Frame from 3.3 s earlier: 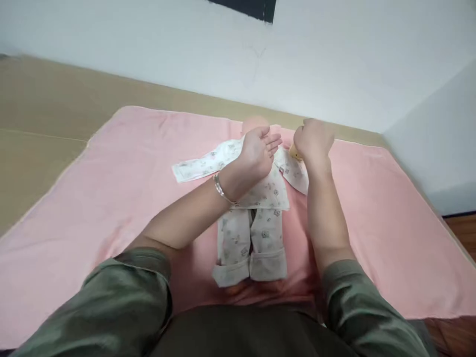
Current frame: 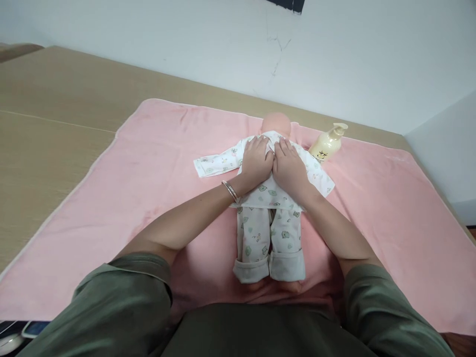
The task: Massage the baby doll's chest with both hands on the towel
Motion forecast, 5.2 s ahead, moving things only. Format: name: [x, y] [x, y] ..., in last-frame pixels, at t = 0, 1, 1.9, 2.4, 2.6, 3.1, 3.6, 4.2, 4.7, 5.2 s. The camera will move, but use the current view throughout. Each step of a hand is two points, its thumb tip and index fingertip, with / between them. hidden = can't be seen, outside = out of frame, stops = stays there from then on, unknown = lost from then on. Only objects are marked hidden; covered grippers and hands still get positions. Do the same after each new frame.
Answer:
left hand: [269, 151]/[270, 139] [267, 149]/[267, 138] [272, 151]/[266, 150] [270, 150]/[269, 138] [270, 150]/[270, 138] [271, 151]/[273, 143] [270, 150]/[270, 146] [273, 152]/[271, 146] [269, 150]/[270, 136] [266, 148]/[268, 140]
right hand: [276, 155]/[274, 142] [279, 152]/[278, 140] [278, 151]/[280, 139] [277, 154]/[277, 143] [277, 152]/[280, 138] [277, 154]/[278, 137] [277, 155]/[274, 144] [278, 151]/[280, 139] [276, 157]/[276, 144] [282, 144]/[279, 127]

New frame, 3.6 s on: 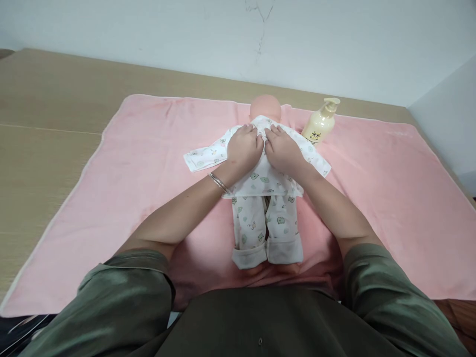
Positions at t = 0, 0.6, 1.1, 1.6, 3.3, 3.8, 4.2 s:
left hand: [259, 136]/[260, 132] [262, 138]/[261, 132] [259, 136]/[259, 122] [256, 135]/[258, 126] [288, 90]/[303, 98] [293, 97]/[310, 99] [276, 101]/[295, 104]
right hand: [266, 141]/[264, 129] [268, 137]/[270, 123] [265, 143]/[266, 129] [270, 128]/[266, 110] [330, 89]/[315, 91] [319, 94]/[309, 101] [310, 94]/[307, 100]

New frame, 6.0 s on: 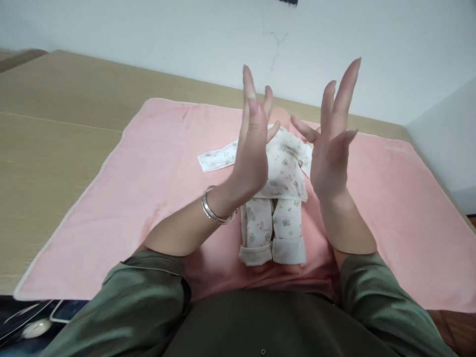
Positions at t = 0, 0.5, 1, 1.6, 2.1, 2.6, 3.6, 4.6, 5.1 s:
left hand: [238, 101]/[254, 67] [254, 119]/[239, 95] [263, 139]/[268, 132] [266, 142]/[270, 134] [266, 146]/[268, 133] [268, 149]/[271, 136] [268, 146]/[269, 134] [272, 149]/[274, 138] [273, 148]/[274, 140]
right hand: [358, 140]/[348, 47] [279, 133]/[274, 121] [273, 143]/[276, 131] [272, 153]/[266, 139] [274, 151]/[274, 137] [276, 151]/[275, 136] [278, 144]/[278, 131] [276, 148]/[277, 132] [277, 143]/[280, 131]

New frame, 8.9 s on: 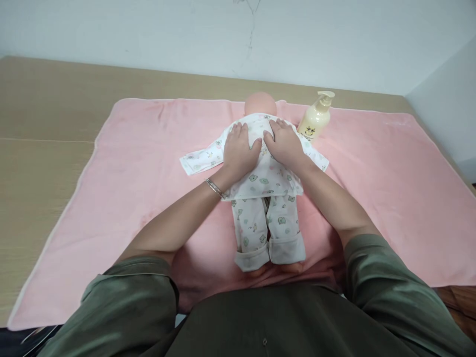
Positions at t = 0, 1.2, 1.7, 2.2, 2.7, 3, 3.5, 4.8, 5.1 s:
left hand: [263, 139]/[251, 125] [249, 122]/[254, 114] [303, 85]/[307, 93] [279, 87]/[302, 98] [235, 90]/[273, 92] [222, 88]/[273, 85] [229, 93]/[270, 100] unknown
right hand: [265, 132]/[268, 122] [276, 116]/[271, 98] [308, 96]/[307, 88] [314, 89]/[310, 97] [317, 94]/[310, 103] [320, 93]/[314, 108] [304, 93]/[291, 108] unknown

